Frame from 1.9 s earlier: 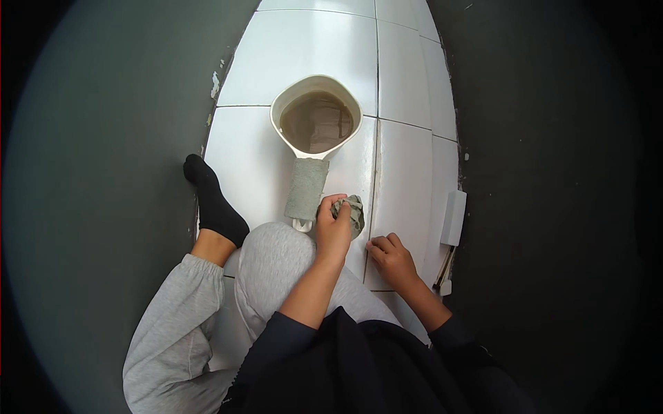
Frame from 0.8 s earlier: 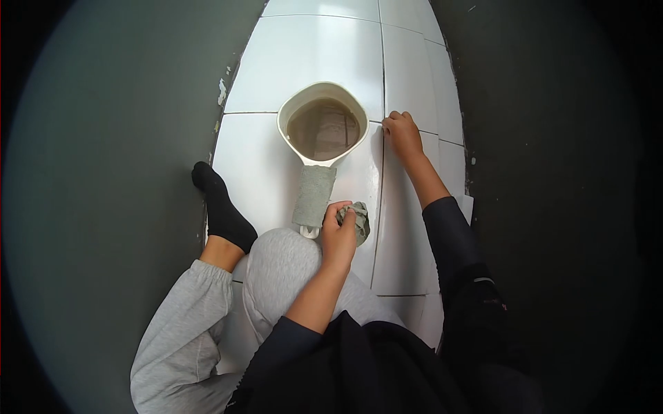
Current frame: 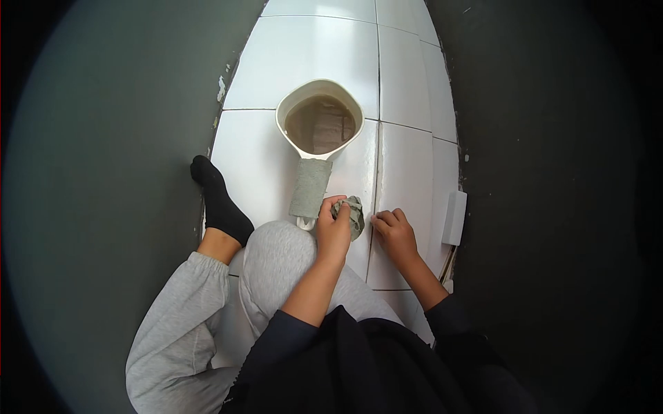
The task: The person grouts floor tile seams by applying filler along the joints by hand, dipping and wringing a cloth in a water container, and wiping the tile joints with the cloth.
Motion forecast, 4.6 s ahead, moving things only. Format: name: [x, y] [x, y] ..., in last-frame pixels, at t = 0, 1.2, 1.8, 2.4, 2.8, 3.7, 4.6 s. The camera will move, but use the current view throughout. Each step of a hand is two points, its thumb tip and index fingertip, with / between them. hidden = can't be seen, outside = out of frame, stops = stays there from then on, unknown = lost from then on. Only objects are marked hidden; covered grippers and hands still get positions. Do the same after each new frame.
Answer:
crumpled gray-green cloth: [351, 216] [357, 217] [361, 221] [351, 253] [370, 237] [385, 172] [388, 127]
small whitish lump of filler: [373, 218] [369, 253] [379, 219] [417, 199] [413, 189] [407, 190] [405, 191]
left hand: [345, 205]/[346, 200] [351, 205]/[352, 200] [359, 212]/[356, 207] [369, 265]/[372, 261] [370, 240]/[376, 236] [377, 165]/[380, 166] [379, 126]/[384, 126]
right hand: [379, 228]/[375, 218] [375, 264]/[370, 254] [383, 227]/[380, 221] [417, 205]/[422, 198] [413, 196]/[418, 190] [407, 196]/[412, 188] [406, 198]/[412, 190]

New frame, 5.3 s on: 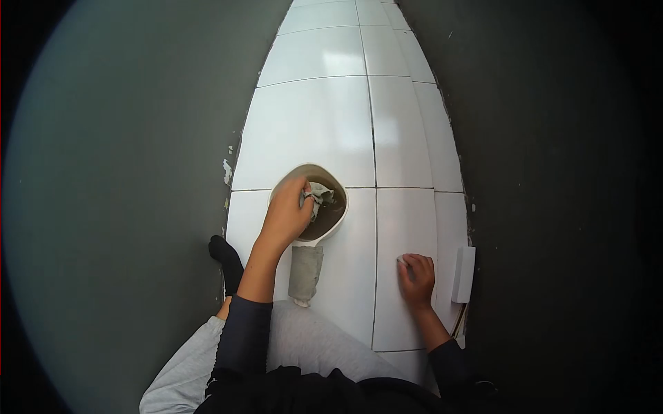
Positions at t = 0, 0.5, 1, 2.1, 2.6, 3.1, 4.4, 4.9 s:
crumpled gray-green cloth: [319, 198] [316, 201] [322, 199] [318, 192] [321, 190] [309, 191] [375, 211] [361, 270]
left hand: [310, 197]/[308, 191] [322, 205]/[313, 196] [323, 199]/[319, 193] [318, 194]/[317, 187] [326, 190]/[319, 192] [315, 181]/[310, 195] [379, 218]/[385, 209] [374, 278]/[379, 268]

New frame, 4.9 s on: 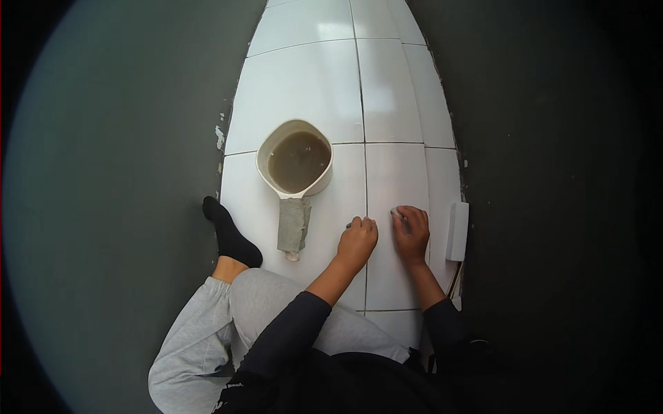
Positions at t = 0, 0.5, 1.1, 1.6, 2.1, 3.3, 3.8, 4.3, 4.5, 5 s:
crumpled gray-green cloth: [352, 225] [343, 239] [330, 259] [335, 261] [330, 262] [333, 261] [329, 262] [328, 260] [334, 259] [335, 257]
small whitish lump of filler: [395, 211] [398, 217] [361, 285] [359, 275] [360, 273] [361, 276] [362, 280] [361, 287] [360, 288] [362, 273]
left hand: [365, 233]/[370, 222] [361, 282]/[363, 282] [334, 267]/[332, 245] [337, 268]/[335, 246] [335, 268]/[333, 247] [337, 269]/[335, 244] [334, 268]/[333, 245] [333, 267]/[331, 244] [338, 267]/[337, 243] [339, 264]/[338, 241]
right hand: [397, 217]/[400, 209] [397, 223]/[401, 216] [364, 291]/[362, 287] [365, 282]/[362, 278] [366, 281]/[363, 276] [367, 287]/[363, 280] [367, 292]/[364, 287] [366, 292]/[364, 288] [366, 293]/[363, 289] [367, 280]/[363, 274]

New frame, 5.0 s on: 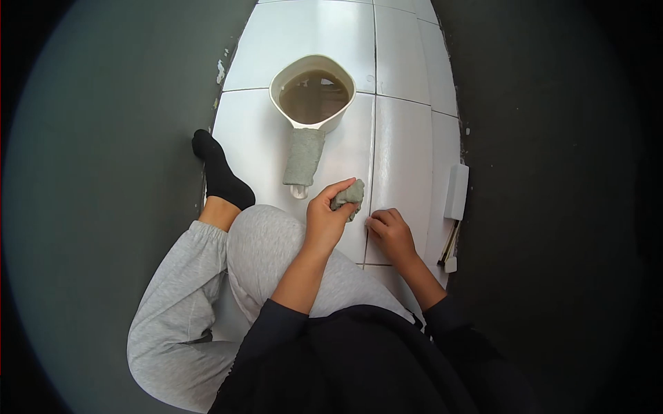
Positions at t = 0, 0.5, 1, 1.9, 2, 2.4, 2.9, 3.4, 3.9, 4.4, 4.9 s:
crumpled gray-green cloth: [350, 197] [351, 195] [377, 160] [372, 222] [372, 228] [369, 251] [321, 94] [322, 96] [322, 85] stops
small whitish lump of filler: [369, 220] [367, 239] [414, 163] [415, 160] [415, 161] [416, 161] [413, 163] stops
left hand: [354, 204]/[354, 179] [354, 203]/[355, 179] [367, 164]/[378, 157] [366, 246]/[365, 246] [366, 253]/[364, 253] [365, 262]/[369, 260] [325, 103]/[326, 84] [322, 105]/[317, 91] [322, 96]/[320, 71] [316, 93]/[322, 83] [319, 91]/[317, 78]
right hand: [373, 228]/[371, 221] [373, 246]/[370, 239] [415, 169]/[418, 162] [415, 166]/[420, 159] [415, 166]/[420, 160] [415, 166]/[420, 160] [413, 166]/[417, 161] stops

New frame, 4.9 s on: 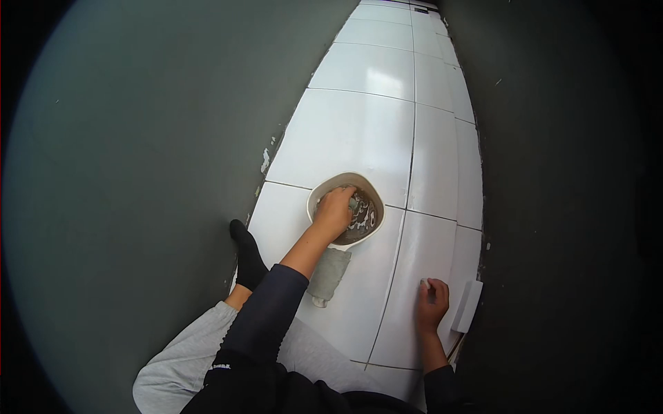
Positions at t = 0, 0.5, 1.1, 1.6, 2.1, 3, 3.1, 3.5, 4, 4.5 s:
crumpled gray-green cloth: [352, 203] [356, 205] [358, 196] [353, 197] [362, 244] [375, 327] [388, 313] [428, 195] [408, 213] [378, 323]
small whitish lump of filler: [425, 282] [425, 282] [424, 282] [425, 282] [424, 282] [417, 313] [416, 310] stops
left hand: [352, 206]/[352, 193] [346, 206]/[352, 197] [363, 194]/[355, 195] [361, 185]/[348, 205] [363, 188]/[355, 197] [372, 334]/[382, 317] [381, 320]/[393, 303] [418, 205]/[428, 192] [404, 222]/[407, 220] [375, 325]/[379, 325]
right hand: [424, 287]/[429, 282] [424, 287]/[429, 282] [424, 287]/[429, 282] [424, 286]/[429, 282] [424, 286]/[429, 282] [419, 315]/[423, 311] [418, 315]/[422, 310] stops

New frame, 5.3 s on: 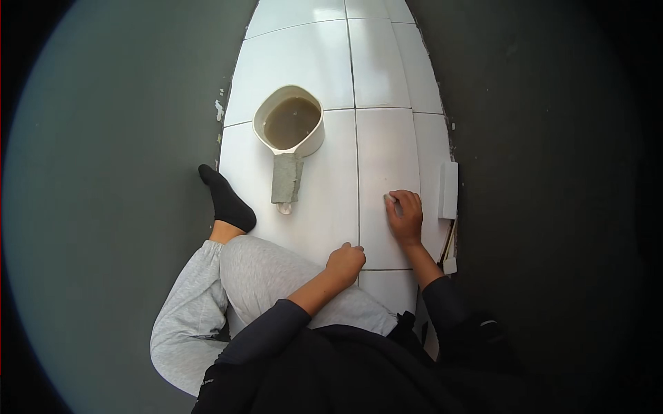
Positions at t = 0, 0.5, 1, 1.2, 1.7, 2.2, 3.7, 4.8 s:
crumpled gray-green cloth: [352, 249] [366, 240] [213, 274] [153, 300] [117, 200] [174, 116] [340, 227] hidden
small whitish lump of filler: [387, 196] [388, 196] [378, 222] hidden hidden hidden hidden hidden
left hand: [350, 265]/[355, 267] [367, 253]/[373, 239] [217, 282]/[203, 257] [151, 307]/[137, 282] [117, 204]/[109, 184] [176, 118]/[175, 103] [333, 234]/[341, 222] [315, 272]/[315, 274]

